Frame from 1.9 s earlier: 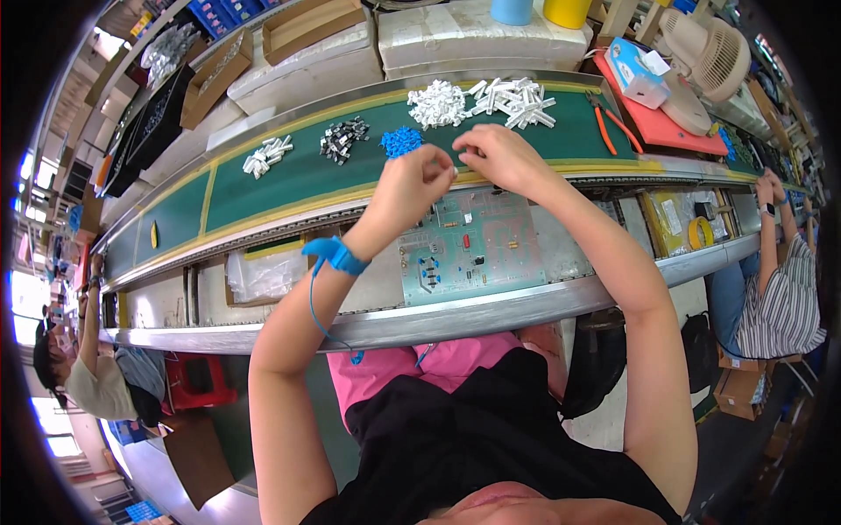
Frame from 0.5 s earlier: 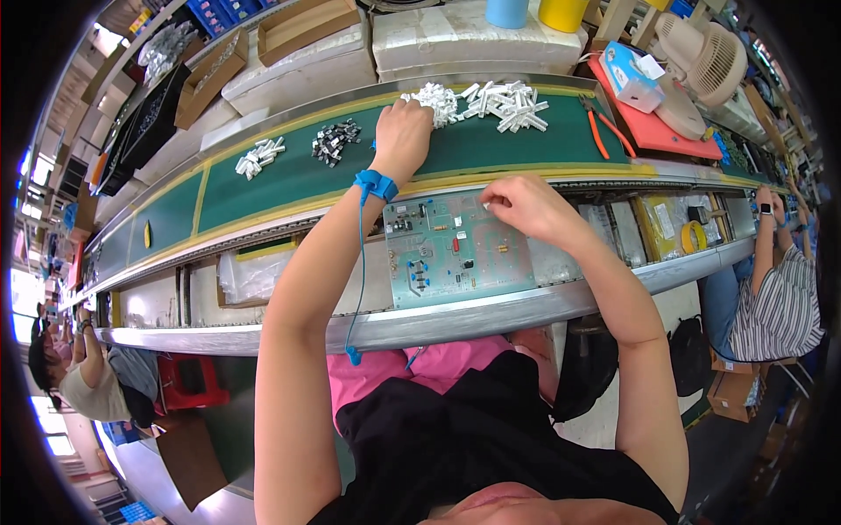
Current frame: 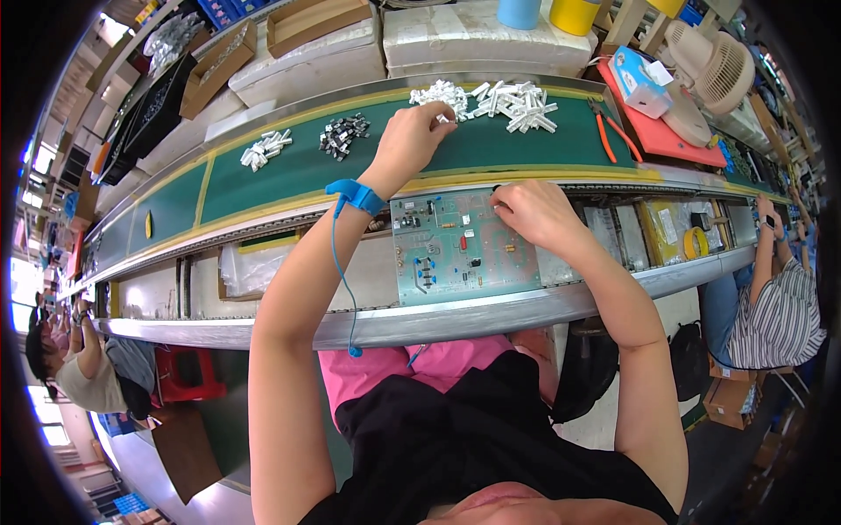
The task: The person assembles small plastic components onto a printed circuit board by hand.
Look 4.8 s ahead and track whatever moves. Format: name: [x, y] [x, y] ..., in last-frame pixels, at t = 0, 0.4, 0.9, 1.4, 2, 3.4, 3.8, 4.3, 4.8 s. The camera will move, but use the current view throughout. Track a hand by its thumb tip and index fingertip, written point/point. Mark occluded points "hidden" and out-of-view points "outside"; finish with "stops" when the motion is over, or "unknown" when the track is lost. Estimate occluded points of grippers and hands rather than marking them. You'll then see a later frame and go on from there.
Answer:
small white connector: [443, 118] [430, 169] hidden hidden hidden hidden hidden hidden hidden
small white connector: hidden hidden [455, 120] [457, 119] [481, 181] [494, 208] stops
long white connector: hidden hidden hidden hidden hidden [392, 187] [480, 245] [498, 263] [514, 280]
long white connector: hidden hidden hidden hidden hidden hidden [544, 121] [525, 136] [507, 200]
left hand: [450, 128]/[444, 121] [425, 158]/[428, 156] [418, 182]/[415, 177] [416, 202]/[416, 201] [296, 144]/[300, 136] [394, 190]/[399, 193] [473, 252]/[472, 242] [506, 286]/[511, 278] [497, 260]/[506, 243]
right hand: [502, 211]/[501, 206] [490, 201]/[488, 196] [453, 125]/[458, 117] [459, 125]/[464, 119] [480, 187]/[478, 179] [515, 179]/[517, 173] [547, 128]/[551, 125] [529, 143]/[532, 131] [521, 204]/[521, 197]

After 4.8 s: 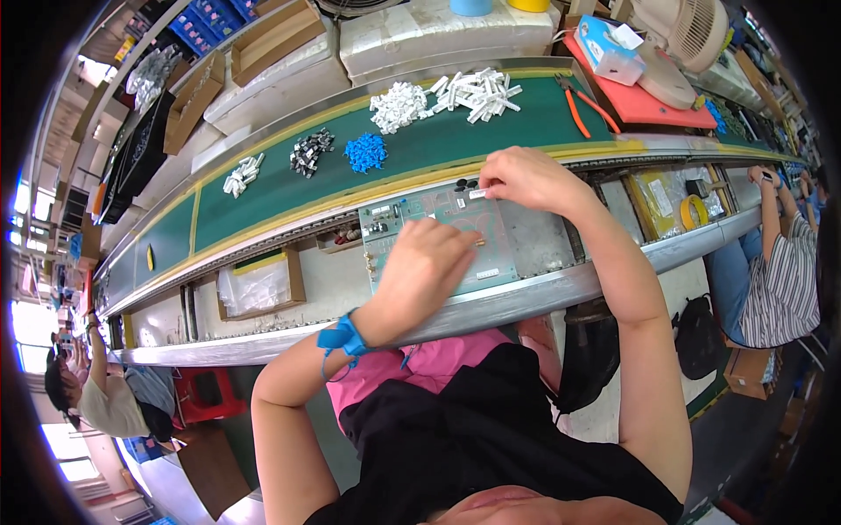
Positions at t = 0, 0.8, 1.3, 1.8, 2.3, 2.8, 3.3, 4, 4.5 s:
green printed circuit board: [440, 241] [440, 241] [440, 241] [440, 241] [440, 241] [440, 241] [440, 241] [425, 246] [415, 256]
long white connector: hidden hidden [516, 111] [476, 203] stops
left hand: [466, 257]/[473, 239] [369, 210]/[370, 198] [376, 213]/[380, 202] [369, 208]/[371, 197] [369, 209]/[372, 198] [369, 207]/[372, 198] [368, 207]/[372, 198] [355, 196]/[358, 186] [329, 180]/[331, 172]
right hand: [491, 196]/[491, 188] [501, 135]/[505, 135] [513, 114]/[514, 105] [491, 204]/[496, 197] [492, 208]/[498, 202] [493, 207]/[497, 202] [491, 208]/[497, 202] [431, 290]/[420, 279] [403, 341]/[384, 313]

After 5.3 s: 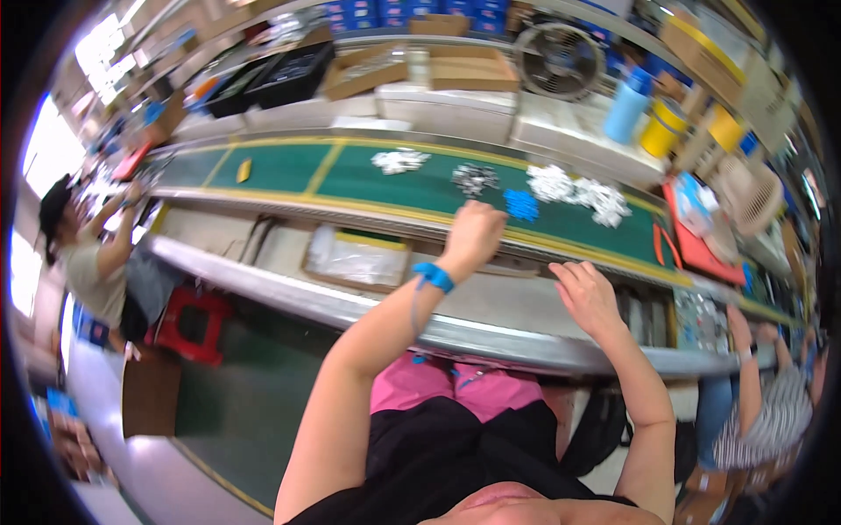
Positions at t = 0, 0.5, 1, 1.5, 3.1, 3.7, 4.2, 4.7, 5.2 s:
small black and silver component: hidden hidden hidden hidden hidden hidden hidden [489, 209] [519, 241]
left hand: [500, 222]/[501, 220] [510, 226]/[512, 219] [525, 216]/[525, 203] [522, 215]/[521, 213] [417, 174]/[415, 158] [473, 199]/[472, 193] [470, 202]/[475, 194] [491, 212]/[491, 199] [516, 244]/[519, 228]
right hand: [563, 288]/[559, 268] [548, 240]/[545, 218] [543, 239]/[543, 217] [539, 233]/[539, 214] [548, 228]/[544, 221] [549, 228]/[545, 222] unknown

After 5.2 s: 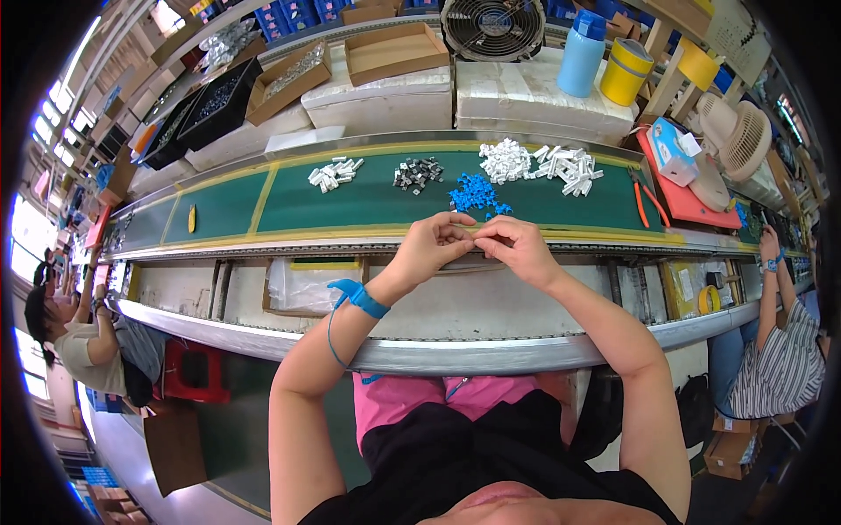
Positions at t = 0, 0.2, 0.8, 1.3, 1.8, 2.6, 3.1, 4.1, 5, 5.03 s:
green printed circuit board: hidden hidden [159, 289] [159, 289] [160, 290] [176, 285] [246, 289] [501, 291] stops
small black and silver component: [473, 236] [489, 219] [517, 196] [515, 195] [518, 191] [525, 189] [522, 187] [473, 251] [465, 254] [465, 253]
small black and silver component: hidden hidden hidden [364, 208] hidden hidden hidden [456, 248] [457, 259] [457, 258]
left hand: [470, 242]/[471, 221] [459, 234]/[461, 220] [426, 221]/[445, 205] [365, 211]/[368, 197] [178, 280]/[174, 274] [178, 299]/[176, 299] [247, 316]/[244, 316] [451, 248]/[453, 241] [455, 270]/[455, 262] [455, 270]/[455, 262]
right hand: [480, 243]/[474, 238] [495, 223]/[491, 217] [522, 199]/[517, 190] [520, 196]/[516, 190] [524, 193]/[520, 187] [530, 192]/[525, 185] [528, 191]/[523, 183] [482, 256]/[482, 249] [476, 262]/[472, 251] [476, 262]/[471, 249]

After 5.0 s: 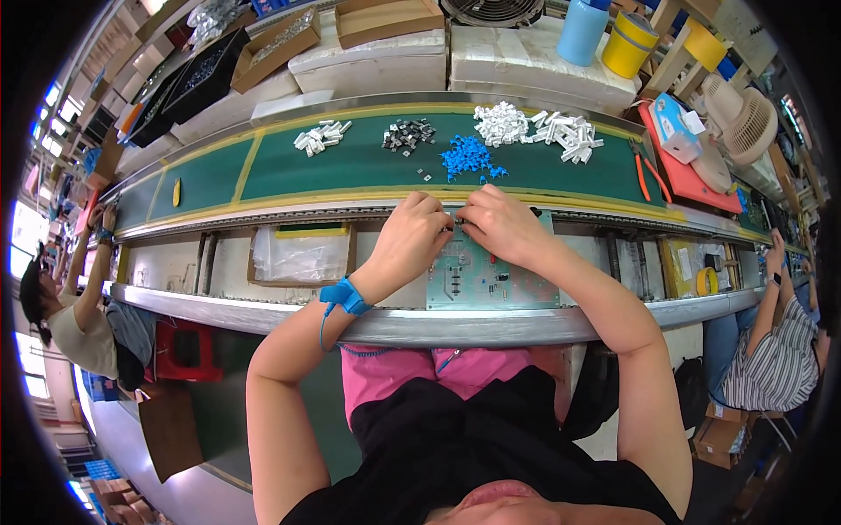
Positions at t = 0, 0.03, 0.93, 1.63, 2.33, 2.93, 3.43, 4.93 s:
small blue component: hidden hidden hidden [451, 174] [457, 194] [449, 264] [448, 266] [461, 266]
small blue component: hidden hidden hidden [501, 176] [505, 169] [497, 170] [496, 169] [475, 263]
left hand: [448, 236]/[447, 227] [448, 236]/[447, 227] [461, 201]/[458, 197] [452, 182]/[443, 178] [448, 192]/[452, 187] [444, 270]/[447, 258] [447, 273]/[447, 261] [452, 170]/[446, 164]
right hand: [470, 228]/[465, 216] [470, 228]/[464, 214] [507, 179]/[504, 171] [510, 180]/[505, 175] [510, 169]/[513, 170] [502, 172]/[505, 170] [506, 173]/[499, 165] [487, 268]/[480, 260]

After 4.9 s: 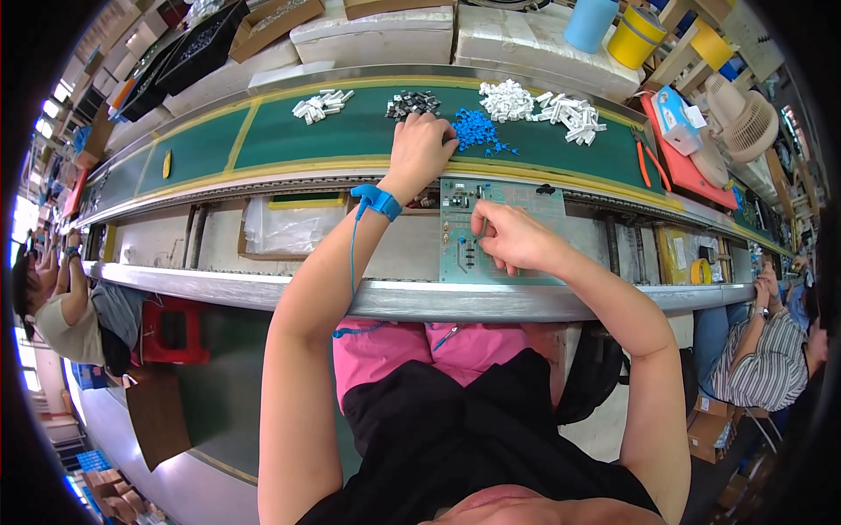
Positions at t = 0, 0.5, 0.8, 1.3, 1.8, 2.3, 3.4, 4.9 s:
small blue component: hidden hidden [510, 147] [486, 220] [477, 250] [474, 253] hidden hidden
small blue component: hidden hidden hidden [457, 132] [454, 184] [465, 228] hidden hidden
left hand: [453, 144]/[447, 137] [454, 139]/[447, 139] [447, 137]/[444, 141] [451, 138]/[456, 126] [445, 190]/[449, 181] [455, 237]/[457, 225] [460, 244]/[462, 230] [485, 136]/[491, 134]
right hand: [488, 242]/[482, 234] [499, 199]/[497, 189] [518, 157]/[520, 152] [494, 222]/[494, 219] [490, 254]/[485, 252] [484, 260]/[480, 252] [518, 128]/[514, 121] [523, 151]/[516, 142]

